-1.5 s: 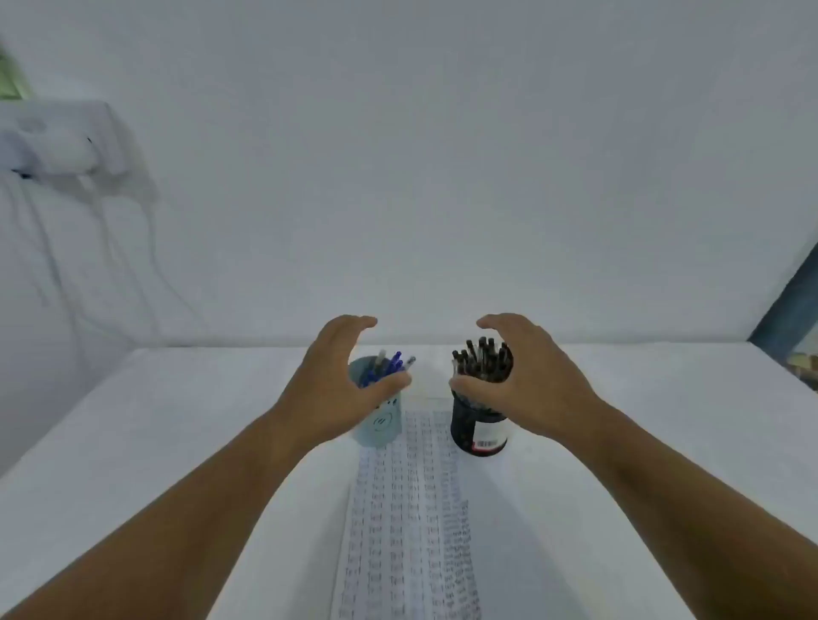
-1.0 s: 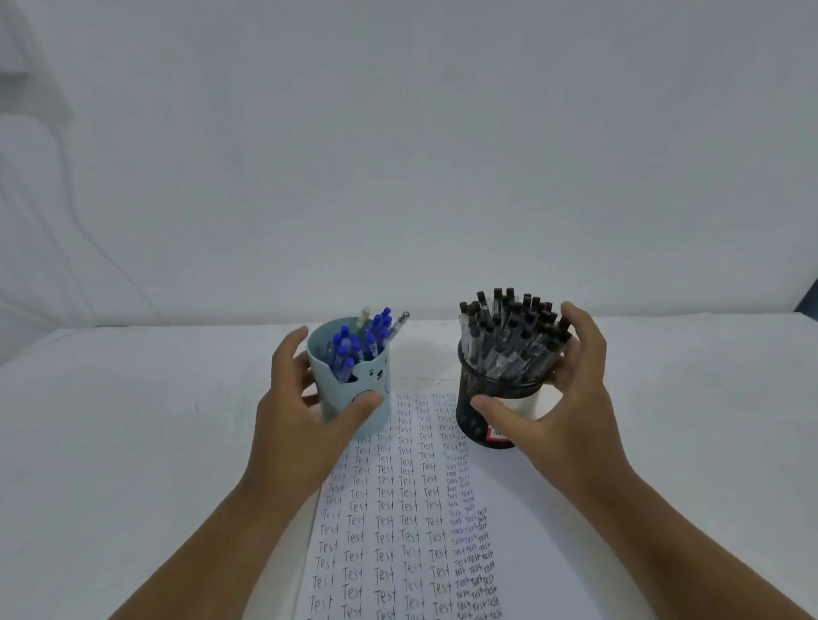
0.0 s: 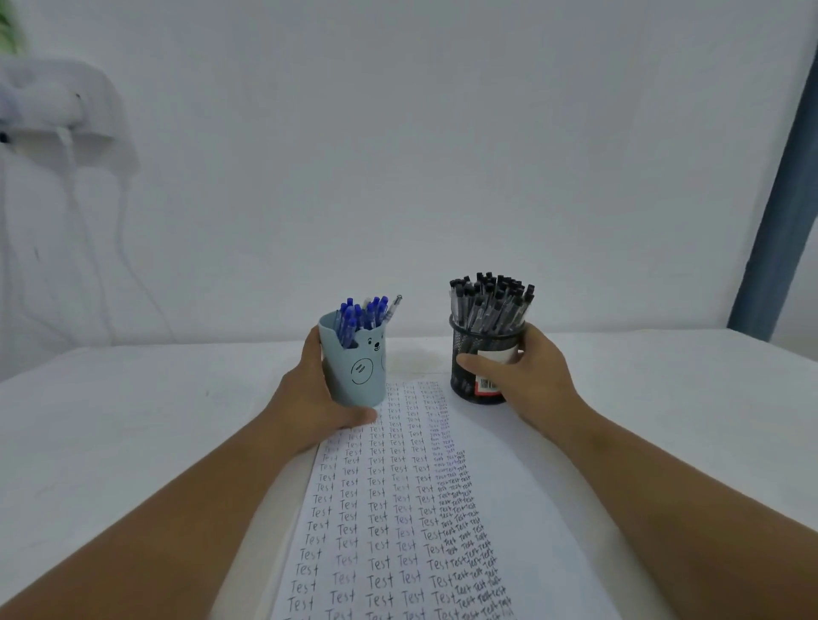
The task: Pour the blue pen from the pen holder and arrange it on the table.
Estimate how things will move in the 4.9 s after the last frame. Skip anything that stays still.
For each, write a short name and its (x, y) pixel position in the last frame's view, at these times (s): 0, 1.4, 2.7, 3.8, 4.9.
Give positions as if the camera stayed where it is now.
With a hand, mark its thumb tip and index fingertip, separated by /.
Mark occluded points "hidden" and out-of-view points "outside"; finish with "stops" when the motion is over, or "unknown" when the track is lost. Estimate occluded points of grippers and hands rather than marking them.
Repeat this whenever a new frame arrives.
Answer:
light blue bear pen holder: (354, 362) (311, 346) (121, 394) (111, 385) (112, 386)
bunch of blue pens: (362, 320) (342, 305) (216, 425) (219, 426) (228, 431)
green pen: hidden hidden (204, 403) (244, 391) (244, 391)
left hand: (378, 420)/(343, 325) (333, 368)/(302, 307) (88, 432)/(118, 355) (113, 425)/(95, 347) (122, 427)/(97, 348)
right hand: (463, 361)/(489, 333) (366, 355)/(405, 290) (250, 435)/(240, 411) (226, 447)/(257, 402) (282, 374)/(278, 375)

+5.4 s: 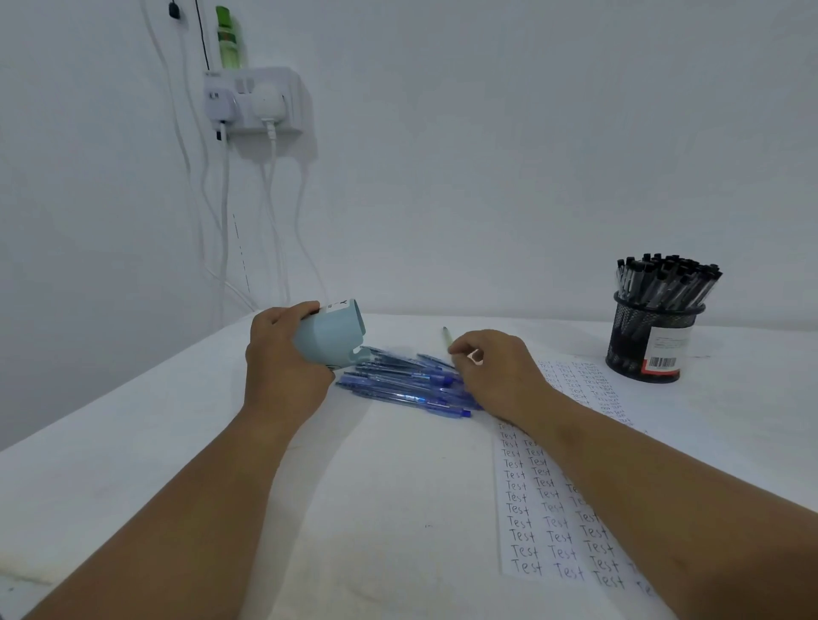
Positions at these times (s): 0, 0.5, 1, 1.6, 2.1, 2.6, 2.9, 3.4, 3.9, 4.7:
light blue bear pen holder: (329, 335) (332, 335) (332, 336) (332, 335) (390, 306) (575, 310) (587, 291) (622, 317) (627, 325) (627, 322)
black mesh holder of black pens: (654, 327) (654, 327) (654, 327) (654, 327) (654, 327) (654, 327) (654, 326) (702, 329) stops
green pen: (450, 341) (418, 358) stops
left hand: (332, 371)/(313, 305) (335, 371)/(318, 305) (333, 370)/(317, 305) (334, 373)/(318, 307) (411, 346)/(366, 281) (594, 327)/(544, 291) (608, 302)/(556, 285) (642, 333)/(588, 297) (646, 335)/(597, 300) (635, 348)/(591, 307)
right hand: (463, 352)/(449, 349) (457, 345)/(473, 378) (405, 395)/(416, 359) (405, 403)/(411, 364) (483, 327)/(492, 307) (658, 346)/(741, 284) (638, 354)/(670, 318) (685, 350)/(721, 321) (684, 352)/(712, 321) (690, 350)/(725, 300)

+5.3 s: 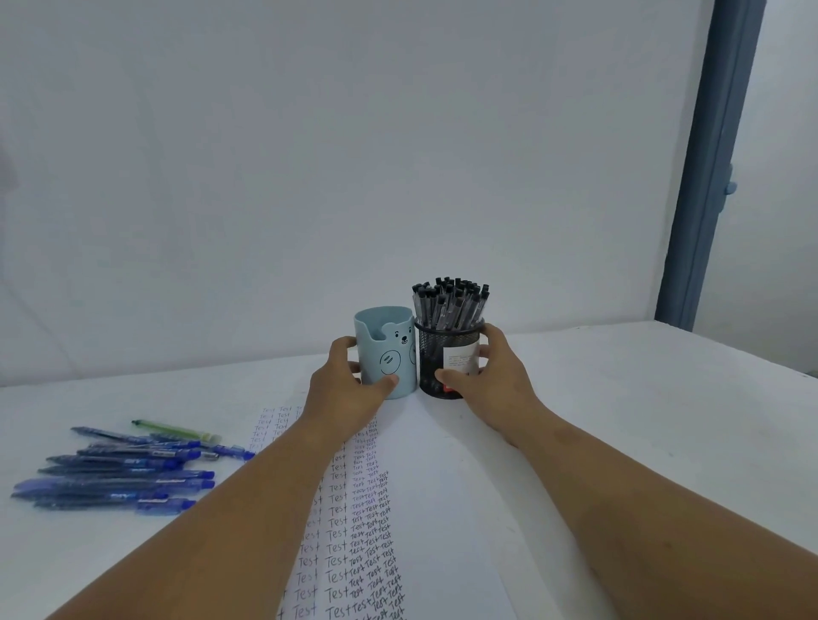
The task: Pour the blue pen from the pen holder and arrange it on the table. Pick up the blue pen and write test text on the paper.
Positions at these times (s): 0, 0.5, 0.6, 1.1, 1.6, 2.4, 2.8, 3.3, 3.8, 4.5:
blue ballpoint pen: hidden hidden hidden hidden (166, 506) (290, 380) (371, 401) (382, 394) (394, 361) (419, 396)
left hand: (395, 374)/(358, 337) (342, 261)/(323, 253) (344, 242)/(336, 238) (232, 414)/(239, 401) (130, 486)/(159, 473) (229, 484)/(227, 432) (327, 433)/(315, 438) (340, 448)/(339, 457) (326, 464)/(318, 436) (324, 487)/(322, 443)
right hand: (440, 370)/(472, 322) (403, 363)/(403, 346) (358, 429)/(361, 402) (328, 447)/(333, 432) (197, 488)/(205, 486) (355, 351)/(336, 358) (399, 343)/(390, 350) (406, 352)/(402, 355) (355, 361)/(354, 388) (370, 438)/(399, 445)

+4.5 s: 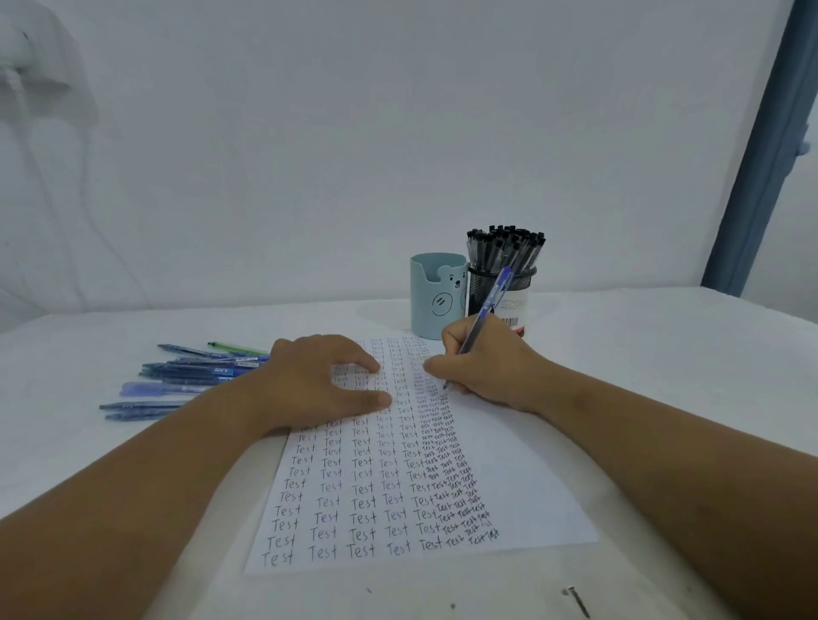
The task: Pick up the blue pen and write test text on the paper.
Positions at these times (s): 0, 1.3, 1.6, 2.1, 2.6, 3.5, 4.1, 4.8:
blue ballpoint pen: (478, 327) (473, 328) (472, 331) (473, 328) (488, 317) (463, 292) (497, 350) (520, 346)
left hand: (395, 396)/(385, 367) (390, 396)/(383, 368) (388, 396)/(380, 368) (385, 395)/(376, 370) (387, 396)/(377, 369) (376, 396)/(373, 368) (372, 387)/(371, 366) (357, 369)/(357, 354)
right hand: (429, 365)/(459, 369) (432, 367)/(458, 370) (435, 366)/(461, 368) (437, 366)/(465, 365) (426, 342)/(463, 357) (452, 301)/(444, 306) (507, 343)/(486, 341) (539, 344)/(512, 346)

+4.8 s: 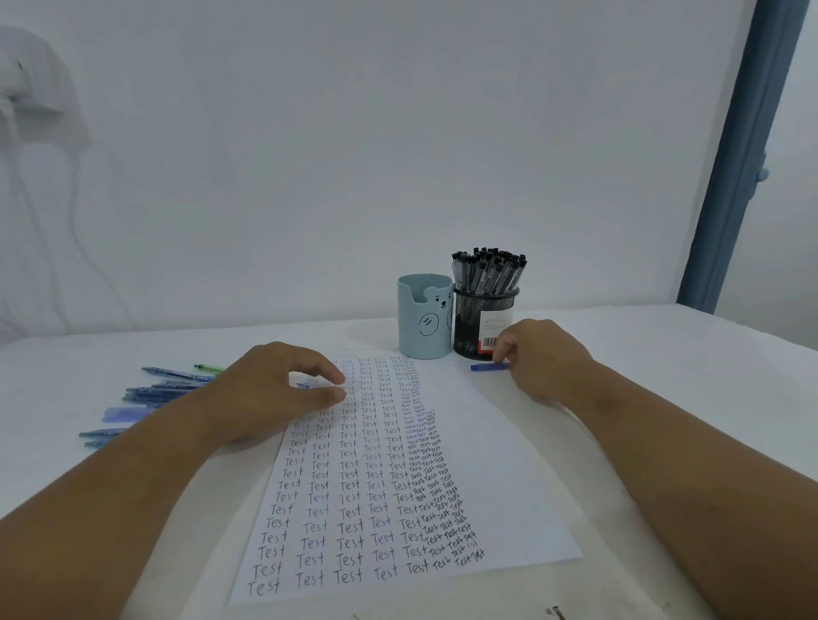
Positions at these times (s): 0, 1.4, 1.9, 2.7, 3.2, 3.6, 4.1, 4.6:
blue ballpoint pen: hidden (287, 311) (264, 347) (439, 333) (467, 345) (465, 347) stops
left hand: (345, 390)/(345, 375) (295, 313)/(303, 312) (213, 311)/(215, 314) (328, 321)/(352, 330) (357, 402)/(362, 396) (357, 407)/(359, 398) stops
right hand: (523, 362)/(497, 364) (369, 410)/(360, 407) (368, 409)/(360, 407) (420, 358)/(426, 370) (406, 371)/(439, 387) (419, 380)/(443, 390) stops

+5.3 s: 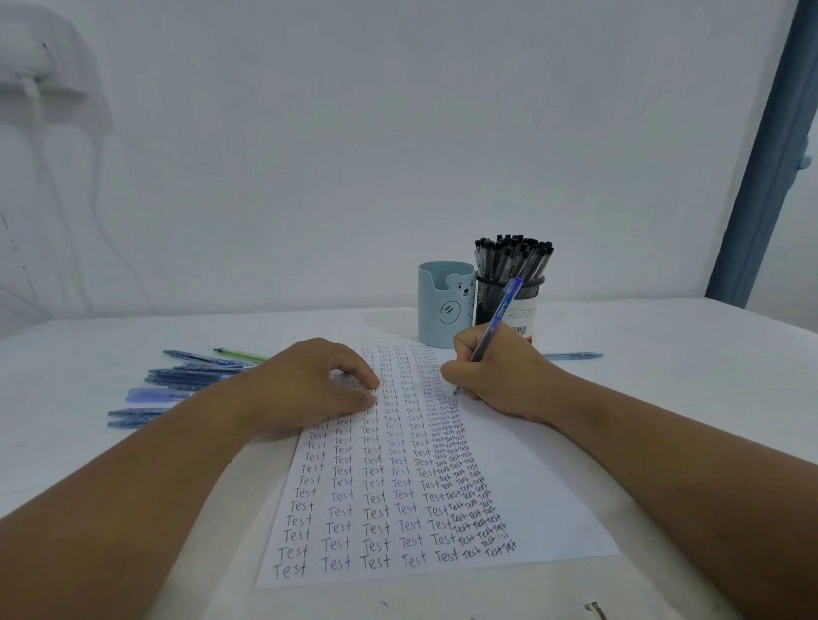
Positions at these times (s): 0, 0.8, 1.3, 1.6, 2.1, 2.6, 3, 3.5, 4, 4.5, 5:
blue ballpoint pen: (488, 334) (489, 334) (516, 306) (464, 299) (451, 318) (466, 333) (530, 364) (574, 368) stops
blue ballpoint pen: hidden hidden hidden hidden hidden hidden hidden hidden (265, 370) (248, 276) (295, 332)
left hand: (375, 396)/(377, 387) (372, 397)/(376, 387) (373, 399)/(377, 387) (374, 398)/(378, 387) (374, 399)/(378, 389) (373, 398)/(377, 388) (374, 399)/(378, 389) (301, 345)/(331, 332) (273, 359)/(285, 369) (242, 276)/(265, 279) (248, 288)/(245, 292)
right hand: (448, 370)/(472, 375) (450, 370)/(475, 373) (472, 293)/(481, 345) (453, 302)/(454, 310) (460, 318)/(441, 321) (475, 333)/(463, 337) (544, 364)/(527, 360) (432, 374)/(422, 374) (415, 394)/(404, 392) stops

